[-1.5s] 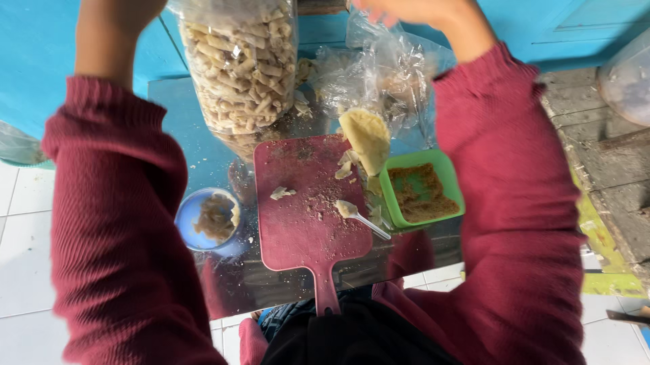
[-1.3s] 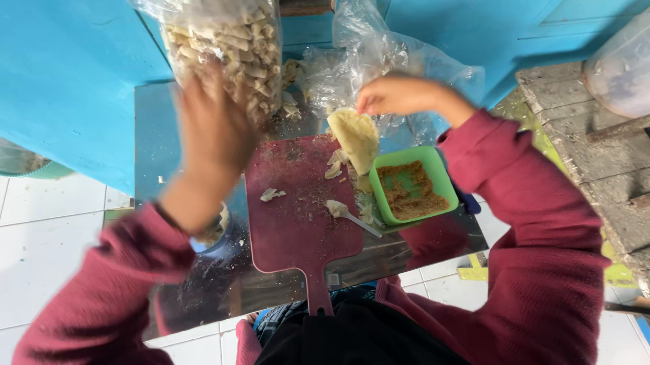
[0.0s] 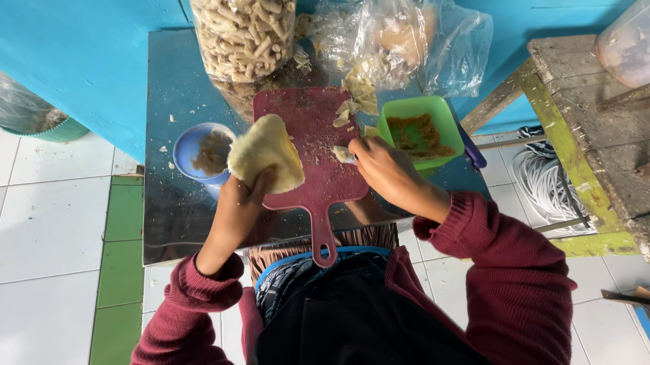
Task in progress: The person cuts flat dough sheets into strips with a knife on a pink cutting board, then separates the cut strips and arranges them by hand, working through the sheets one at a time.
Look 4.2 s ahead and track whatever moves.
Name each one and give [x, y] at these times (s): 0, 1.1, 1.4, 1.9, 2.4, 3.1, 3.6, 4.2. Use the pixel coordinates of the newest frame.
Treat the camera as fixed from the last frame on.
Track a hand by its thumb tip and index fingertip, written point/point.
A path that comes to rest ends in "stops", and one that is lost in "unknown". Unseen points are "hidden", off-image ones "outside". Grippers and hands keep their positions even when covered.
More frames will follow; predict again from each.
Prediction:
white plastic spoon: [348, 156] [392, 171] [403, 187] stops
stack of thin dough sheets: [266, 155] [289, 169] [299, 165] [291, 161] [296, 166] [293, 173] [298, 175] [306, 171]
left hand: [269, 175]/[265, 159] [274, 173]/[285, 161] [297, 173]/[305, 163] [301, 179]/[301, 157] [299, 179]/[294, 164] [297, 177]/[290, 161] [295, 178]/[292, 159] [297, 170]/[295, 162]
right hand: [356, 160]/[356, 151] [404, 177]/[401, 168] [328, 180]/[321, 168] [312, 175]/[310, 165] [308, 182]/[310, 173] [314, 171]/[312, 167] [322, 155]/[319, 150] [324, 131]/[318, 127]

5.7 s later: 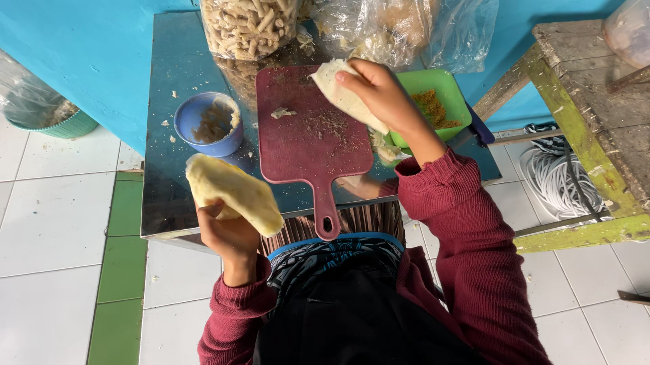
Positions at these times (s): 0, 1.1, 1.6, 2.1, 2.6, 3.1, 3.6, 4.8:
stack of thin dough sheets: [234, 193] [282, 170] [293, 172] [296, 163] [270, 178] [215, 204] [246, 197] [330, 136]
single round dough sheet: [346, 94] [330, 128] [330, 128] [330, 128] [330, 128] [330, 128] hidden hidden
single round dough sheet: hidden hidden [298, 158] [290, 131] [329, 117] [356, 86] [329, 134] hidden
left hand: [214, 203]/[221, 172] [288, 185]/[288, 172] [303, 193]/[292, 168] [294, 200]/[287, 184] [223, 221]/[229, 197] [194, 228]/[192, 201] [226, 210]/[228, 191] [301, 143]/[291, 128]
right hand: [340, 76]/[344, 84] [305, 179]/[306, 167] [304, 147]/[296, 140] [304, 128]/[312, 123] [336, 76]/[341, 81] [351, 49]/[359, 62] [309, 152]/[315, 144] [344, 106]/[336, 94]

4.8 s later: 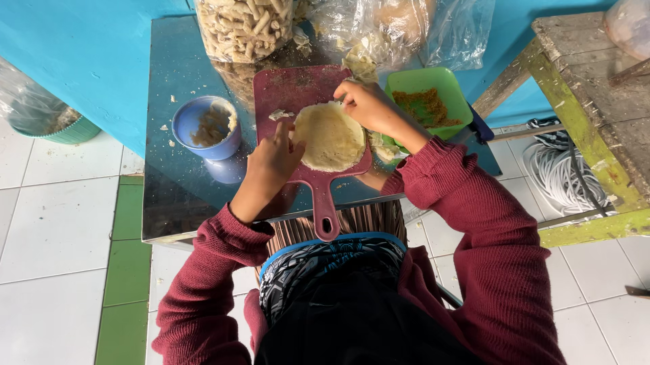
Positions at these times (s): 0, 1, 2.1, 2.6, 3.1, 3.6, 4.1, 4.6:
knife with purple handle: [477, 122] [477, 122] [478, 99] [365, 122] [342, 161] [340, 172] [341, 168] [340, 159]
left hand: [301, 144]/[290, 129] [302, 137]/[286, 121] [295, 125]/[292, 110] [291, 146]/[294, 127] [292, 171]/[296, 148] [290, 180]/[294, 155] [290, 176]/[295, 151] [277, 157]/[279, 140]
right hand: [344, 106]/[335, 94] [437, 72]/[430, 57] [482, 117]/[489, 109] [406, 167]/[387, 132] [354, 201]/[346, 167] [353, 213]/[345, 181] [352, 208]/[345, 176] [356, 196]/[347, 163]

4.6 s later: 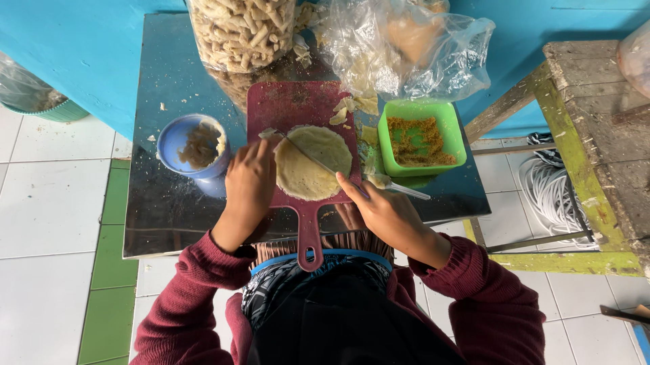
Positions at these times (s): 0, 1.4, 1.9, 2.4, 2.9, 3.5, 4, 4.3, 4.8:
knife with purple handle: [333, 173] [332, 160] [333, 159] [323, 150] [321, 146] [310, 140] [319, 140] [323, 142] [327, 150]
left hand: [272, 158]/[275, 142] [284, 150]/[310, 127] [289, 148]/[317, 128] [279, 126]/[299, 101] [300, 137]/[277, 107] [303, 137]/[279, 107] [286, 133]/[312, 121] [298, 125]/[310, 121] [289, 137]/[312, 122]
right hand: [347, 206]/[341, 173] [341, 190]/[333, 155] [347, 189]/[334, 154] [340, 180]/[325, 146] [351, 179]/[329, 144] [326, 181]/[316, 133] [342, 161]/[317, 131] [344, 172]/[324, 135] [332, 184]/[328, 143]

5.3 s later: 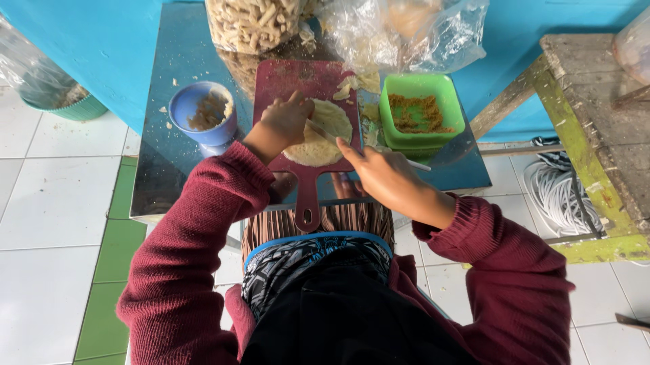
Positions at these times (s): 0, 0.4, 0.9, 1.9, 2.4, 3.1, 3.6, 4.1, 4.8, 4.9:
knife with purple handle: [337, 142] [347, 149] [364, 161] [395, 177] [412, 157] [351, 139] [349, 139] [349, 134] [302, 160] [302, 160]
stack of thin dough sheets: [318, 133] [318, 133] [318, 133] [318, 133] [318, 133] [299, 141] [288, 165] [264, 138] [260, 111] [266, 111]
left hand: [301, 135]/[314, 108] [303, 131]/[315, 105] [302, 135]/[314, 108] [305, 131]/[315, 102] [297, 126]/[291, 93] [295, 128]/[277, 112] [265, 150]/[256, 142] [272, 123]/[259, 108] [285, 99]/[279, 83] [285, 97]/[280, 83]
right hand: [363, 179]/[339, 143] [383, 177]/[355, 148] [413, 187]/[378, 159] [455, 206]/[409, 171] [448, 185]/[423, 148] [376, 159]/[363, 136] [376, 161]/[362, 136] [378, 155]/[370, 130] [310, 151]/[305, 142] [309, 146]/[304, 134]

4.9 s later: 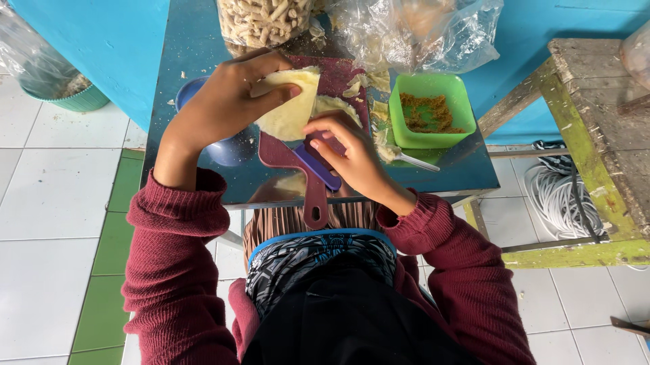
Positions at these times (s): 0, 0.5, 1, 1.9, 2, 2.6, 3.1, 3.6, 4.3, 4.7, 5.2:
stack of thin dough sheets: [289, 104] [294, 105] [300, 150] [287, 152] [289, 148] [295, 126] [311, 120] [318, 115] [331, 104] [334, 118] [337, 121]
left hand: [293, 93]/[288, 78] [298, 94]/[296, 81] [281, 129]/[272, 118] [285, 130]/[283, 120] [289, 132]/[286, 119] [300, 127]/[286, 99] [294, 124]/[308, 120] [309, 130]/[315, 117] [334, 77]/[333, 67] [341, 89]/[336, 78] [348, 92]/[339, 81]
right hand: [315, 143]/[310, 130] [313, 141]/[319, 123] [331, 152]/[335, 148] [310, 162]/[311, 152] [311, 147]/[311, 133] [302, 118]/[305, 103] [329, 93]/[336, 83] [339, 83]/[347, 76] [350, 118]/[359, 93] [349, 135]/[350, 127] [354, 140]/[354, 135]

